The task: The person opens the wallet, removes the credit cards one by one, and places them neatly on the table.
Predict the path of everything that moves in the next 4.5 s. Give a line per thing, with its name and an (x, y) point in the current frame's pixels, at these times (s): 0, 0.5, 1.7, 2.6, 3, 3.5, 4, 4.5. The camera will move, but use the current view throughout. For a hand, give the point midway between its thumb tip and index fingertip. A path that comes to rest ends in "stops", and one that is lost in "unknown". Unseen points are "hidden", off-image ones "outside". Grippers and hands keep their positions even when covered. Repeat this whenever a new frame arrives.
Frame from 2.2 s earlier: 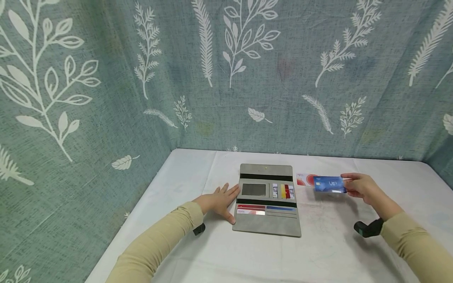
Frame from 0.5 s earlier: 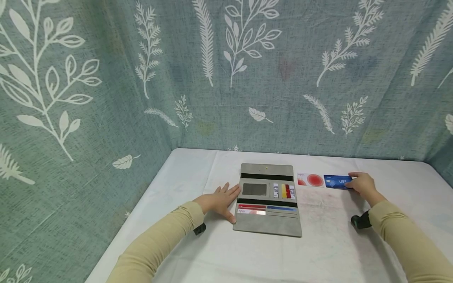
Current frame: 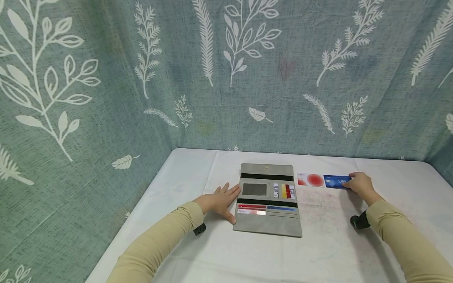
right hand: (338, 181) (337, 182) (340, 181) (331, 187) (317, 194) (298, 201) (286, 208) (281, 208)

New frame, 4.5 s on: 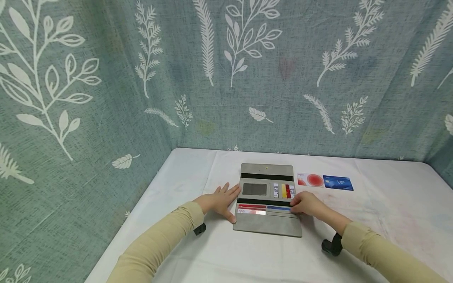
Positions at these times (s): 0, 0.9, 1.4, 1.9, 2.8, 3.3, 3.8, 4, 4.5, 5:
right hand: (282, 208) (279, 209) (280, 208) (280, 204) (281, 205) (282, 203) (283, 199) stops

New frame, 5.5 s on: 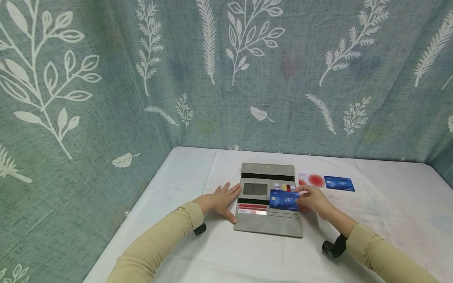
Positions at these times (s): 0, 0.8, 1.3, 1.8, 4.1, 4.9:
blue VIP card: (285, 200) (301, 196) (320, 194) (338, 193) (370, 186) (369, 185)
right hand: (286, 197) (303, 192) (321, 189) (340, 186) (374, 184) (370, 183)

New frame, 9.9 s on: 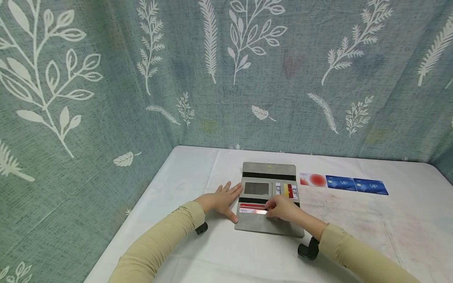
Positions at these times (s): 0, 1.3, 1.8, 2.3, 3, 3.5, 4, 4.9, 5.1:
white card with red circles: (253, 211) (253, 211) (253, 209) (254, 208) (254, 206) (254, 206) (253, 204) (281, 192) (292, 189)
right hand: (257, 211) (251, 211) (252, 208) (253, 206) (253, 203) (255, 204) (255, 198) (283, 187) (295, 185)

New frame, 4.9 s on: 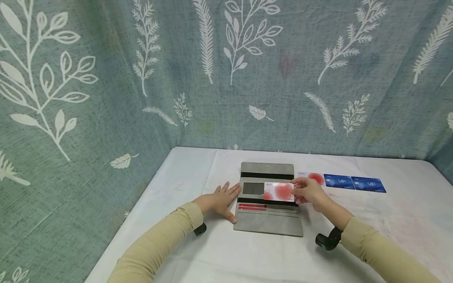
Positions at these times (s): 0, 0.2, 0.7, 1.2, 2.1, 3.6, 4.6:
white card with red circles: (279, 192) (290, 189) (310, 190) (315, 191) stops
right hand: (281, 186) (292, 184) (313, 184) (317, 186) (309, 198) stops

